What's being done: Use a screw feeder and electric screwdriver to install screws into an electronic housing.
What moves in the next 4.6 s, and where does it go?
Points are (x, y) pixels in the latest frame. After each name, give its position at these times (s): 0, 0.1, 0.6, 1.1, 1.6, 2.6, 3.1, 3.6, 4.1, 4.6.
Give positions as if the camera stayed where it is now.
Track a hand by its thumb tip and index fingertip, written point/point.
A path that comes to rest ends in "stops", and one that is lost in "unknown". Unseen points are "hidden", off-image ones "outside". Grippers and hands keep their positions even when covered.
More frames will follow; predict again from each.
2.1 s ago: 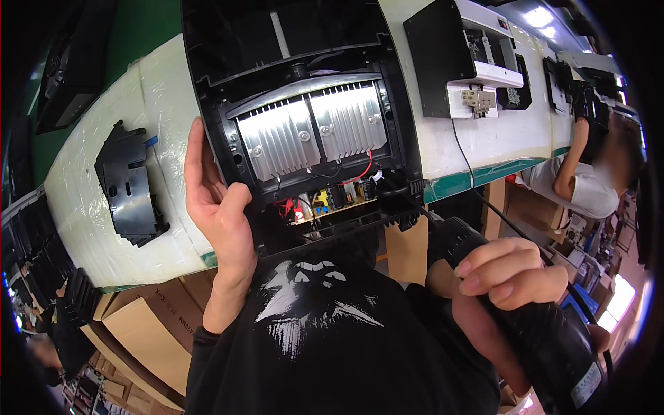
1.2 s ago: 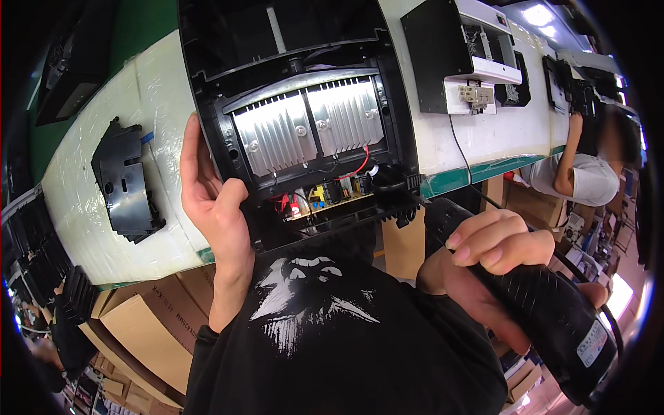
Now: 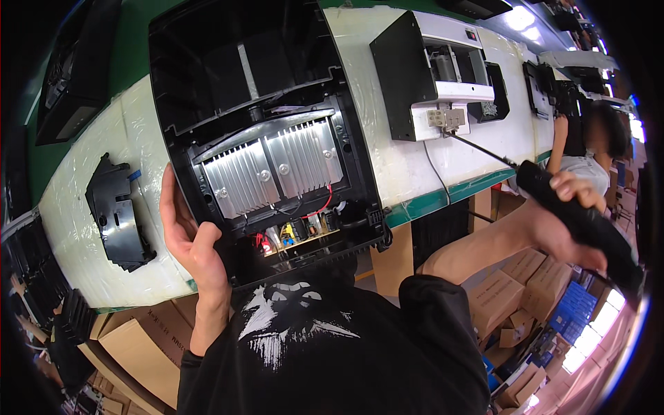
black plastic electronic housing: (265, 130) (267, 130) (272, 118) (267, 123) (259, 125) (257, 128) (253, 126) (252, 121) (267, 120) (274, 147)
black electric screwdriver: (569, 216) (574, 173) (574, 127) (535, 367) (322, 391) (301, 380) (307, 375) (282, 389) (510, 368) (571, 238)
left hand: (211, 228)/(172, 164) (214, 225)/(172, 162) (234, 209)/(192, 147) (240, 206)/(201, 144) (243, 202)/(201, 144) (243, 203)/(200, 145) (247, 202)/(200, 144) (249, 199)/(202, 142) (244, 208)/(203, 133) (218, 245)/(186, 165)
right hand: (596, 281)/(584, 198) (618, 238)/(588, 153) (627, 142)/(594, 101) outside (302, 410)/(316, 410) (265, 386)/(289, 386) (276, 376)/(293, 379) (263, 391)/(264, 373) outside/(520, 406) (577, 306)/(584, 224)

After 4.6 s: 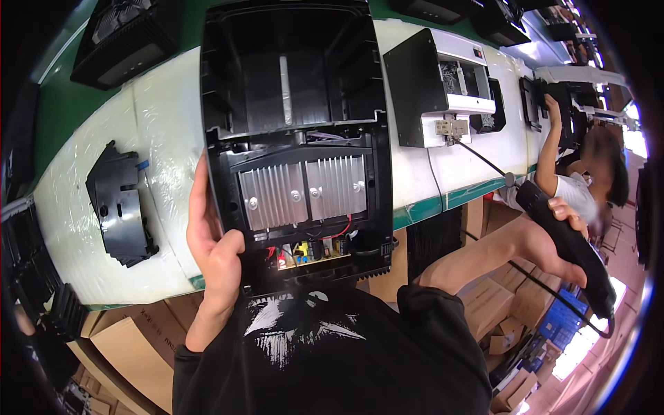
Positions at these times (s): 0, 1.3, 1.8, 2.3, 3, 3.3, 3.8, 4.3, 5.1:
black plastic electronic housing: (299, 143) hidden (309, 148) (305, 151) (299, 146) (307, 141) (294, 146) (289, 149) (283, 154)
black electric screwdriver: (562, 237) (602, 202) (523, 127) (501, 125) (518, 120) (569, 206) (563, 235) (560, 209) (540, 205)

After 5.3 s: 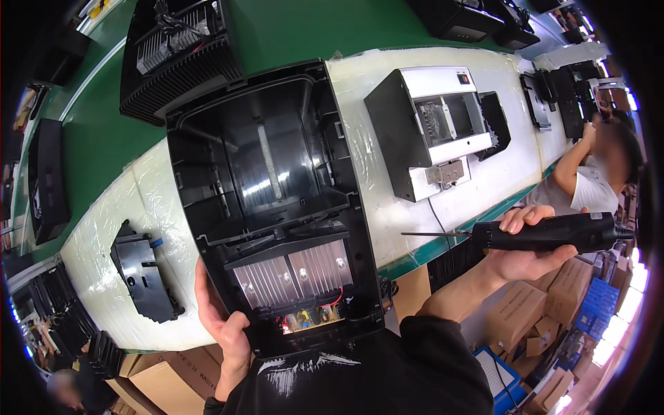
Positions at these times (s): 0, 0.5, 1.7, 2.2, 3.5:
black electric screwdriver: (539, 233) (526, 222) (475, 184) (489, 213) (568, 277)
left hand: (242, 319)/(202, 256) (242, 326)/(198, 265) (418, 187)/(441, 78) (309, 213)/(318, 137) (239, 302)/(207, 255)
right hand: (573, 263)/(581, 207) (558, 232)/(554, 193) (474, 173)/(500, 186) (496, 204)/(510, 206) (583, 335)/(586, 261)

